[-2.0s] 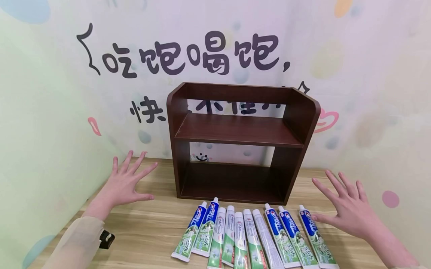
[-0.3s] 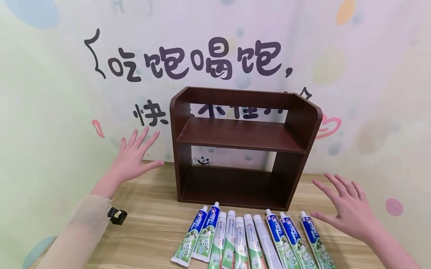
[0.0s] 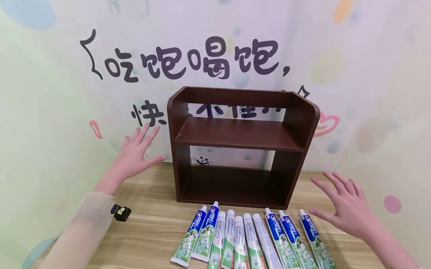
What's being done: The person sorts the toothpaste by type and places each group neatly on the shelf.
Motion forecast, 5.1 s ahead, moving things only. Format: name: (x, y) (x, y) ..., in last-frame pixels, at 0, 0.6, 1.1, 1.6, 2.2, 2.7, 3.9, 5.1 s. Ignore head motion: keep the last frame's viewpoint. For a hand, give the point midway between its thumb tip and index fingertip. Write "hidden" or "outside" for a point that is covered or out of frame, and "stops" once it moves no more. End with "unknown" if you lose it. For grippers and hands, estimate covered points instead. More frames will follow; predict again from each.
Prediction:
left hand: (162, 141) (166, 131) (169, 125) (170, 120) (173, 118) (173, 116) (177, 122) (175, 124)
right hand: (310, 195) (310, 196) (309, 198) (307, 201) (304, 203) (302, 204) (305, 209) (307, 225)

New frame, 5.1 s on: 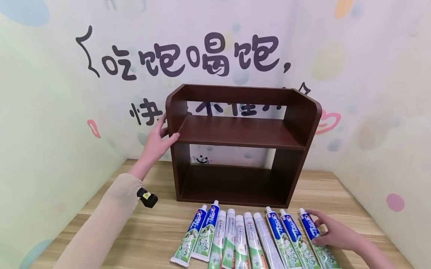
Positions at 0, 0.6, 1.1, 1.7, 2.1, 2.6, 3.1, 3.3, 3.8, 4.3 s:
blue and green Crest toothpaste tube: (317, 241) (316, 241) (316, 242) (316, 241) (317, 235) (303, 226) (287, 216) (280, 210) (264, 193) (250, 174)
right hand: (308, 225) (304, 225) (305, 226) (306, 224) (306, 215) (291, 205) (277, 196) (270, 191) (255, 175) (242, 158)

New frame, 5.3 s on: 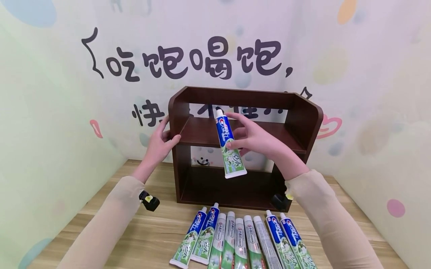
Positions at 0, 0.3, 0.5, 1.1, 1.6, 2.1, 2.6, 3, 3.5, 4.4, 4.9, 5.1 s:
blue and green Crest toothpaste tube: (230, 144) (222, 138) (217, 133) (210, 120) (204, 117) (201, 117) (199, 119) (198, 120) (196, 122) (194, 127) stops
right hand: (225, 129) (218, 122) (214, 119) (212, 107) (204, 104) (201, 110) (199, 114) (198, 115) (196, 118) (195, 124) stops

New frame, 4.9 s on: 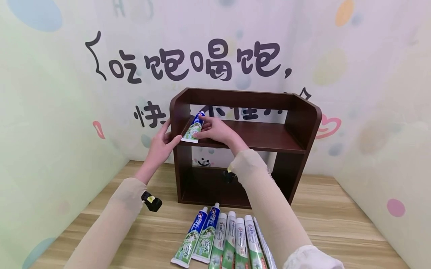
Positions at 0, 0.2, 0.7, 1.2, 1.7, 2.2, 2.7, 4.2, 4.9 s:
left hand: (177, 126) (177, 126) (176, 116) (181, 106) stops
right hand: (196, 125) (196, 126) (196, 126) (196, 126) (195, 127) (193, 127) (193, 128) (238, 149) (265, 182)

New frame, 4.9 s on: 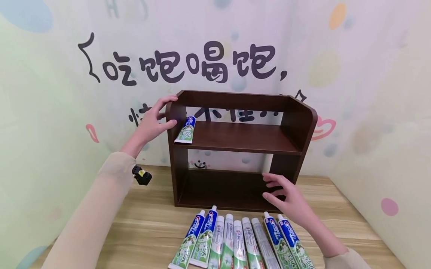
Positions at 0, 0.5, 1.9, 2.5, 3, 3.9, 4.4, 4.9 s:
right hand: (262, 184) (276, 197) (293, 216) (293, 231) (292, 234) (288, 235) stops

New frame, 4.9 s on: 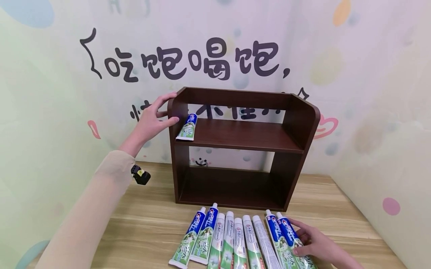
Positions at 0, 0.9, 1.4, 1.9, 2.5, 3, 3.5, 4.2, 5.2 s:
blue and green Crest toothpaste tube: (294, 243) (293, 243) (292, 243) (292, 242) (292, 242) (292, 242) (292, 242) (291, 238) (281, 229)
right hand: (289, 233) (288, 234) (289, 234) (289, 235) (288, 235) (288, 235) (288, 234) (289, 225) (280, 219)

